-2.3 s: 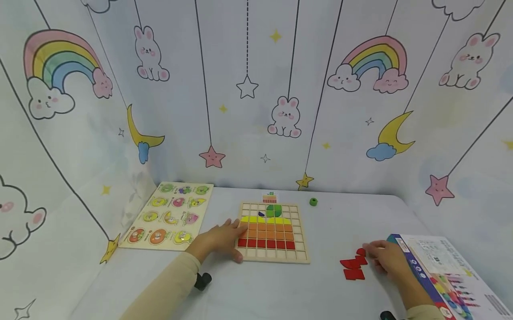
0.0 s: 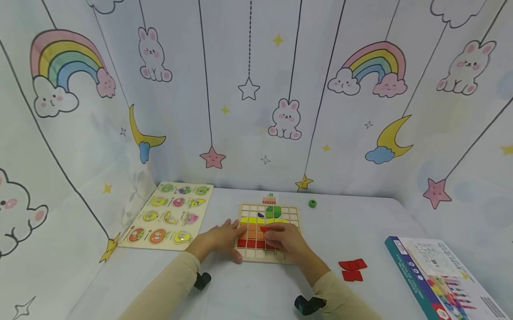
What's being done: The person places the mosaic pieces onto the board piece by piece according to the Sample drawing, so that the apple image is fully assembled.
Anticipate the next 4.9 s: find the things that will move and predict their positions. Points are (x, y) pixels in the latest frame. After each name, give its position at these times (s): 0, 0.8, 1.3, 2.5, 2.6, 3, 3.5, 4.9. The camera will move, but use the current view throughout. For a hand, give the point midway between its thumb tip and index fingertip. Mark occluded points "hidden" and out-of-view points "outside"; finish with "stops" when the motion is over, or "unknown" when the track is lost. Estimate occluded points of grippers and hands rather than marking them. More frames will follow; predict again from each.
red quarter-circle mosaic piece: (265, 229) (242, 252) stops
red square mosaic piece: (361, 264) (361, 264) (361, 264) (362, 265) (361, 260) (343, 234) (308, 219) (251, 252)
right hand: (266, 230) (243, 255) (295, 239) (364, 263) (362, 256) (347, 233) (311, 219) (251, 254)

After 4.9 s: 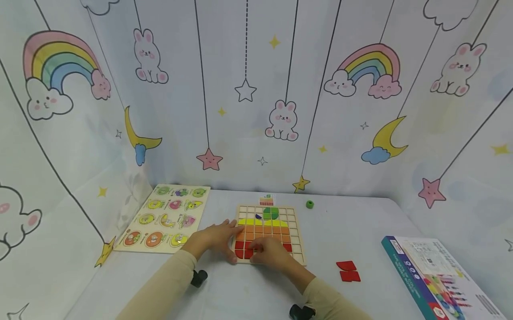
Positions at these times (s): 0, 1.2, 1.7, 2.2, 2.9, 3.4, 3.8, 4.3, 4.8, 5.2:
red square mosaic piece: (355, 276) (355, 276) (354, 276) (358, 269) (335, 230) (293, 230) (261, 253) stops
right hand: (249, 256) (361, 255) (358, 280) (359, 271) (339, 228) (295, 230) (262, 255) (267, 251) (345, 236) (351, 264)

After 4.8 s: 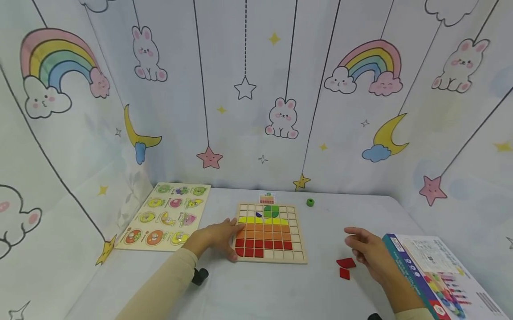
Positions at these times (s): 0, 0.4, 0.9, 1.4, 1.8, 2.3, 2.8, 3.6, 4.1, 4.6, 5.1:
red square mosaic piece: (350, 262) (350, 263) (356, 257) (354, 233) (340, 221) (308, 221) (271, 250) (269, 253) stops
right hand: (345, 234) (351, 262) (358, 258) (356, 233) (345, 221) (310, 222) (270, 252) (272, 257) (328, 249) (358, 266) (345, 277)

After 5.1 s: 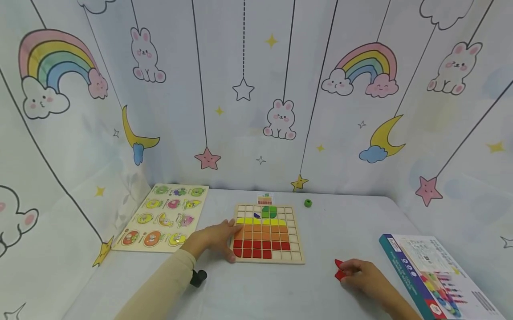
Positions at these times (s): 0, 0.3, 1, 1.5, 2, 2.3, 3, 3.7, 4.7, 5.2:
red square mosaic piece: (340, 276) (339, 277) (345, 250) (331, 230) (284, 249) (277, 254) stops
red quarter-circle mosaic piece: (339, 263) (339, 263) (339, 263) (339, 263) (339, 263) (339, 263) (339, 263) (339, 263) (344, 254) (324, 235)
right hand: (343, 277) (342, 280) (346, 247) (334, 229) (285, 249) (278, 255) (291, 252) (352, 260) (346, 255) (328, 232)

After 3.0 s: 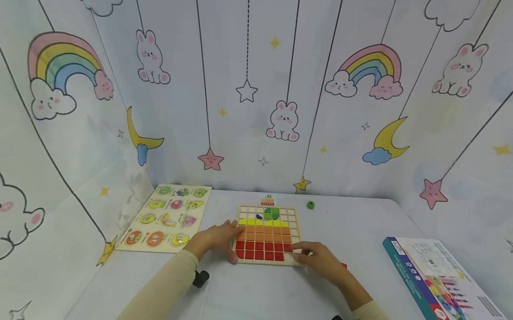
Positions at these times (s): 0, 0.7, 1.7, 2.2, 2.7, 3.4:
red quarter-circle mosaic piece: (345, 266) (345, 266) (347, 257) (327, 237) (291, 252) (287, 256)
right hand: (294, 254) (355, 263) (349, 257) (331, 234) (294, 249) (290, 256)

